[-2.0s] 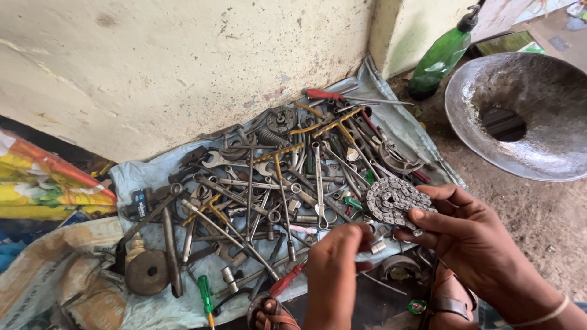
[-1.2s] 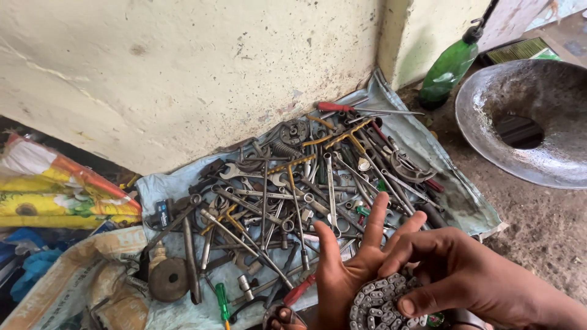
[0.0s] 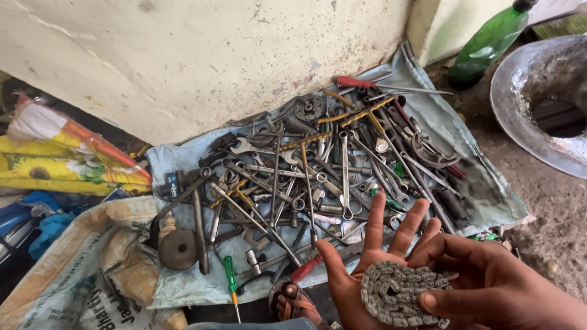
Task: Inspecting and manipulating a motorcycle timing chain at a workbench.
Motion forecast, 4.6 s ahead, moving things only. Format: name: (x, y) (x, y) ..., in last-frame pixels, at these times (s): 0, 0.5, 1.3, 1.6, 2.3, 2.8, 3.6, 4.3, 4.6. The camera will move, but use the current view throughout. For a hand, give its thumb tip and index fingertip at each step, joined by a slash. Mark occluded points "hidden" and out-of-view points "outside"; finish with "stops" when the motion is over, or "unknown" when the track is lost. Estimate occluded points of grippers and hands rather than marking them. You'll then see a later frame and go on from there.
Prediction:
silver-grey timing chain: (402, 294) (414, 317) (424, 317) (424, 317) (423, 315) (421, 317) (431, 317) (562, 257) (568, 267)
dark grey timing chain: hidden hidden hidden hidden hidden hidden (408, 325) (412, 308) (415, 309)
left hand: (315, 242)/(382, 197) (335, 243)/(420, 201) (350, 257)/(431, 215) (346, 256)/(431, 215) (340, 252)/(445, 218) (334, 247)/(455, 220) (333, 247)/(453, 225) (330, 250)/(437, 218) (332, 250)/(442, 217)
right hand: (422, 291)/(421, 266) (452, 322)/(435, 294) (473, 322)/(422, 288) (475, 309)/(442, 277) outside/(398, 293) outside/(410, 290) outside/(422, 289) (535, 210)/(506, 231) (580, 277)/(520, 212)

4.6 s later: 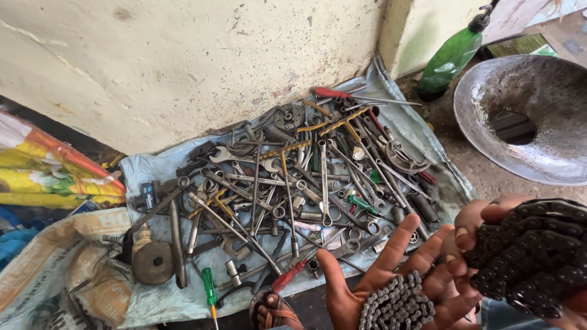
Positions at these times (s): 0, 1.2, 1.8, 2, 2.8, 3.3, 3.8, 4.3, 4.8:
silver-grey timing chain: (532, 257) (399, 302) (393, 313) (400, 300) (392, 288) hidden hidden hidden (377, 296)
dark grey timing chain: (396, 305) hidden hidden hidden (380, 291) (385, 279) (400, 271) (441, 245) (367, 296)
left hand: (316, 251)/(419, 215) (310, 247)/(415, 210) (307, 249)/(411, 207) (304, 251)/(402, 209) (320, 308)/(365, 266) (328, 250)/(347, 228) (293, 252)/(324, 222) (309, 249)/(350, 221) (303, 256)/(362, 214)
right hand: (542, 265)/(489, 207) outside/(362, 303) outside/(372, 288) (411, 326)/(385, 248) unknown

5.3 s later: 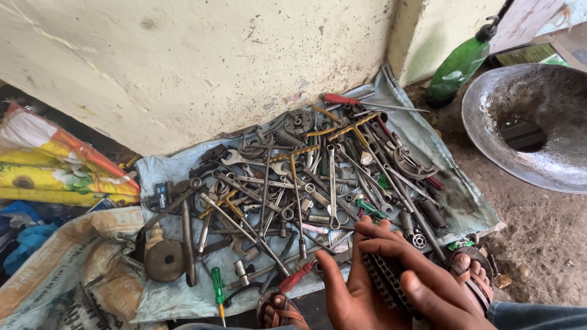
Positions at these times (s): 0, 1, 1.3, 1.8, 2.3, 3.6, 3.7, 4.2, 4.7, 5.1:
silver-grey timing chain: (393, 280) (401, 273) (410, 270) (430, 256) (492, 229) (463, 238) (465, 239) (470, 240) (469, 238) (478, 241)
dark grey timing chain: (381, 282) (379, 276) (381, 276) (384, 278) (383, 285) (380, 284) (380, 283) (364, 291) (390, 286) (384, 282)
left hand: (313, 259)/(366, 220) (306, 259)/(367, 211) (302, 258)/(367, 209) (296, 257)/(372, 207) (290, 261)/(377, 211) (320, 246)/(372, 215) (332, 243)/(360, 212) (322, 260)/(376, 305) (341, 252)/(371, 225) (353, 247)/(392, 234)
right hand: (411, 272)/(371, 247) (404, 280)/(380, 239) (414, 269)/(387, 232) (449, 241)/(405, 206) (546, 192)/(466, 167) (523, 200)/(438, 187) (524, 199)/(439, 187) (529, 200)/(442, 184) (527, 199)/(439, 185) (538, 199)/(442, 182)

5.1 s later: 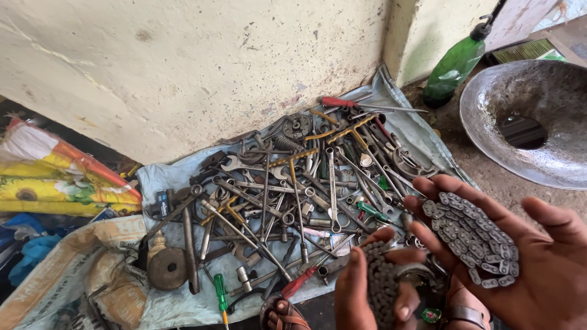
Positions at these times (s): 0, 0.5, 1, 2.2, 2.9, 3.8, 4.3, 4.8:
silver-grey timing chain: (471, 238) (471, 237) (470, 236) (480, 234) (480, 239) (457, 247) (441, 224) (443, 220)
dark grey timing chain: (382, 282) (376, 302) (380, 296) (393, 255) hidden hidden hidden hidden
left hand: (350, 248)/(389, 234) (315, 258)/(396, 294) (312, 254)/(401, 261) (397, 257)/(389, 251) (355, 245)/(349, 261) (353, 244)/(355, 256) stops
right hand: (529, 194)/(434, 180) (534, 192)/(441, 178) (530, 192)/(440, 180) (548, 191)/(450, 177) (542, 189)/(449, 180) (462, 217)/(440, 215) (463, 216)/(448, 209) (457, 226)/(453, 212)

